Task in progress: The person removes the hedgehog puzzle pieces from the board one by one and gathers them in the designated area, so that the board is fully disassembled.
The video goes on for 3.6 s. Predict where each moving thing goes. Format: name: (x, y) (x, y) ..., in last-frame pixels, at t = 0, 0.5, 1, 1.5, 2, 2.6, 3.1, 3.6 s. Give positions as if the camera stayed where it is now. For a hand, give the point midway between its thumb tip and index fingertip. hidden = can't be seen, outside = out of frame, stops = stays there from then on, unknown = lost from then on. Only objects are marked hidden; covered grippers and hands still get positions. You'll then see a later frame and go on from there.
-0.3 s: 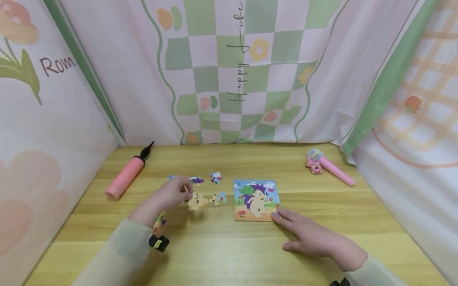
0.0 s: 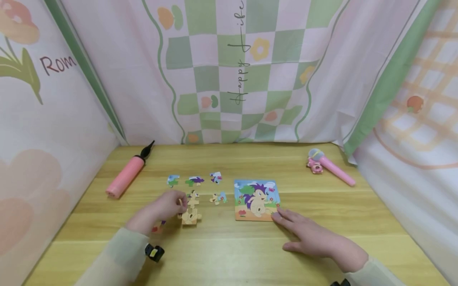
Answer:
green and tan corner puzzle piece: (272, 207) (272, 207) (272, 207) (272, 207) (272, 207) (273, 207) (262, 206) (224, 196)
left hand: (196, 209) (196, 214) (222, 198) (268, 210) (277, 216) (278, 216) (267, 209) (231, 202)

